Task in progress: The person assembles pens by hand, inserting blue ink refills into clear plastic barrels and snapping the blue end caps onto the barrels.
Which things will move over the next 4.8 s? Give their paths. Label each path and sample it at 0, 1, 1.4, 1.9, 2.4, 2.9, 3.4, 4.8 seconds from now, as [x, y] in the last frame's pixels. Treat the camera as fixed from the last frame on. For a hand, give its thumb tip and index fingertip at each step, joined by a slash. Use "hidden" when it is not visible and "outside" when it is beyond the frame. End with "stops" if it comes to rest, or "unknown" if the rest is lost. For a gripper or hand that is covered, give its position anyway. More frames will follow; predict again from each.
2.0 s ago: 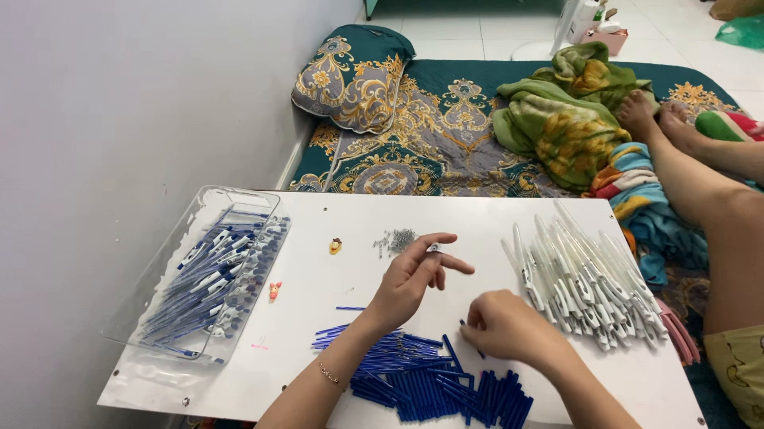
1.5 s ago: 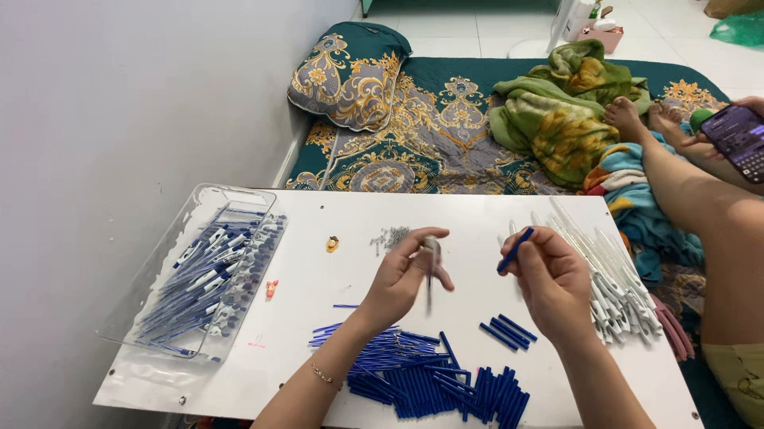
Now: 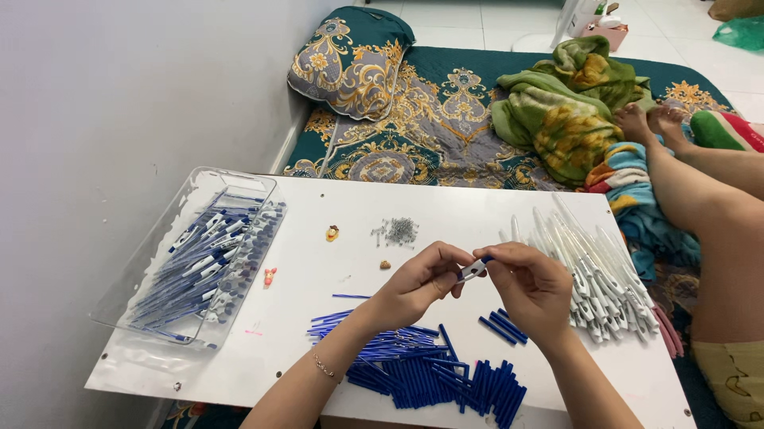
blue ink refill: [357, 297] [357, 297] [357, 297] [384, 285] [370, 220] [451, 236] [461, 249] [467, 248]
left hand: [454, 273]/[472, 260] [212, 229]/[216, 211] [277, 219]/[297, 211] [371, 285]/[369, 292] [379, 239]/[371, 237] [443, 260]/[442, 259] [452, 266]/[446, 268] [444, 255]/[456, 257]
right hand: [487, 265]/[487, 253] [465, 265]/[469, 235] [466, 263]/[461, 257] [478, 257]/[474, 251] [474, 260]/[469, 253] [455, 257]/[450, 247] [506, 235]/[502, 232] [511, 260]/[521, 257]

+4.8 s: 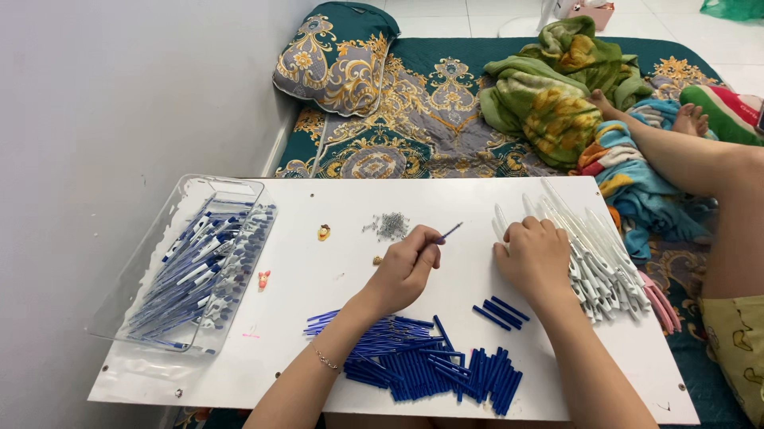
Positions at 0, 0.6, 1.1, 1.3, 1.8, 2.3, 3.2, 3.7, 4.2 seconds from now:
clear pen barrel with white grip: hidden [481, 251] [529, 211] [522, 211] [440, 244] [424, 248] [427, 251] stops
blue end cap tube: hidden hidden hidden hidden hidden hidden [492, 244] [480, 246] [471, 246]
left hand: [431, 247]/[443, 249] [436, 255]/[447, 258] [436, 257]/[448, 259] [437, 257]/[448, 258] [418, 256]/[454, 235] [416, 229]/[432, 220] [444, 252]/[441, 245] stops
right hand: [501, 247]/[510, 244] [485, 255]/[483, 251] [552, 199]/[544, 198] [541, 202]/[535, 200] [461, 239]/[460, 260] [476, 326]/[479, 317] [509, 239]/[510, 234] [488, 244]/[492, 240] [484, 244]/[486, 238]

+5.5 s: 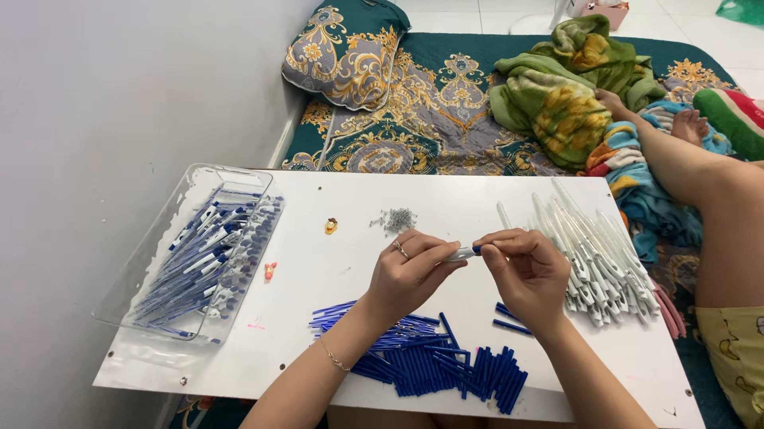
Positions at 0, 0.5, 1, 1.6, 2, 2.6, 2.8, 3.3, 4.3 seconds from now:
clear pen barrel with white grip: [446, 256] [461, 253] [456, 254] [459, 259] [460, 257] [458, 251] [456, 250] [459, 256] [466, 256]
blue end cap tube: [476, 250] [495, 242] [485, 248] [487, 254] [492, 250] [489, 247] [490, 242] [494, 252] [498, 249]
left hand: [460, 256]/[460, 247] [458, 257]/[468, 242] [455, 255]/[462, 240] [460, 259]/[464, 248] [457, 254]/[452, 254] [448, 245]/[451, 249] [446, 243]/[450, 248] [456, 251]/[447, 254] [461, 253]/[450, 255]
right hand: [483, 247]/[494, 250] [509, 233]/[505, 230] [497, 243]/[491, 234] [499, 254]/[491, 245] [499, 249]/[496, 241] [495, 243]/[494, 238] [499, 236]/[499, 233] [507, 248]/[489, 242] [462, 263]/[478, 222]

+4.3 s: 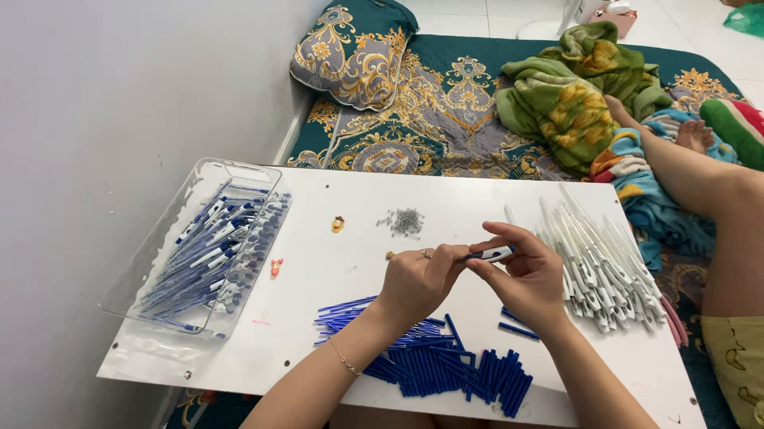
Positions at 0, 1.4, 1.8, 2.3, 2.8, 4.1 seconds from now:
blue ink refill: hidden [369, 297] [394, 278] [429, 251] [473, 236] [456, 249]
left hand: [468, 255]/[457, 257] [375, 246]/[386, 250] [388, 293]/[388, 288] [446, 257]/[439, 258] [409, 238]/[408, 240] [426, 243]/[425, 247]
right hand: [468, 264]/[486, 224] [471, 288]/[467, 285] [463, 288]/[460, 285] [433, 289]/[428, 282] [469, 244]/[463, 241] [465, 256]/[460, 250]

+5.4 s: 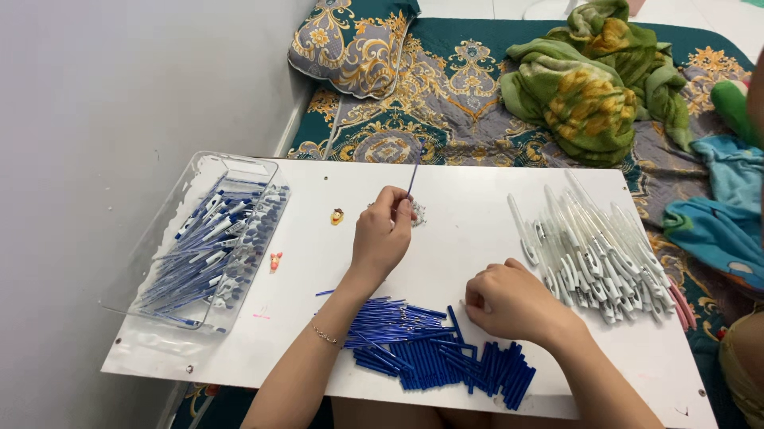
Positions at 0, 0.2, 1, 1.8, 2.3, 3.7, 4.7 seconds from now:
blue ink refill: [411, 185] [397, 173] [428, 192] [414, 192] [418, 194] [414, 187] hidden
clear pen barrel with white grip: hidden hidden [521, 227] [493, 269] [476, 278] [452, 250] [467, 238]
left hand: [404, 201]/[411, 202] [403, 199]/[411, 198] [437, 218]/[438, 217] [425, 208]/[431, 209] [435, 215]/[441, 217] [435, 227]/[439, 198] [468, 251]/[473, 232]
right hand: [469, 315]/[479, 317] [469, 315]/[477, 313] [522, 235]/[531, 225] [470, 265]/[476, 264] [462, 271]/[460, 277] [515, 321]/[514, 297] [494, 250]/[493, 236]

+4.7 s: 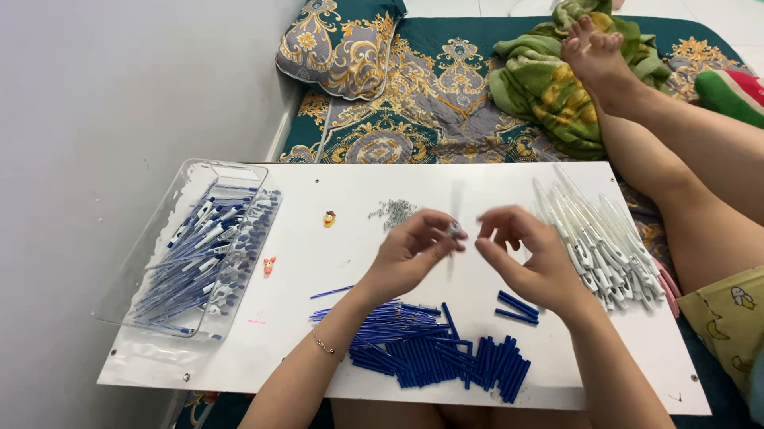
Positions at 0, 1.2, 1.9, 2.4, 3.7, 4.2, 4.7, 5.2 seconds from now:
clear pen barrel with white grip: [454, 232] [437, 242] [436, 243] [445, 244] [445, 241] hidden hidden hidden
blue end cap tube: hidden [498, 229] [484, 236] [470, 241] [464, 237] hidden hidden hidden
left hand: [455, 244]/[459, 226] [460, 248]/[459, 237] [459, 247]/[460, 238] [458, 244]/[461, 237] [455, 244]/[456, 233] [242, 204]/[255, 188] [358, 282]/[361, 267] [358, 269]/[362, 273]
right hand: [479, 243]/[478, 229] [505, 232]/[508, 219] [485, 236]/[484, 229] [469, 242]/[468, 234] [475, 239]/[465, 230] [447, 250]/[446, 227] [440, 266]/[435, 262] [431, 309]/[433, 307]

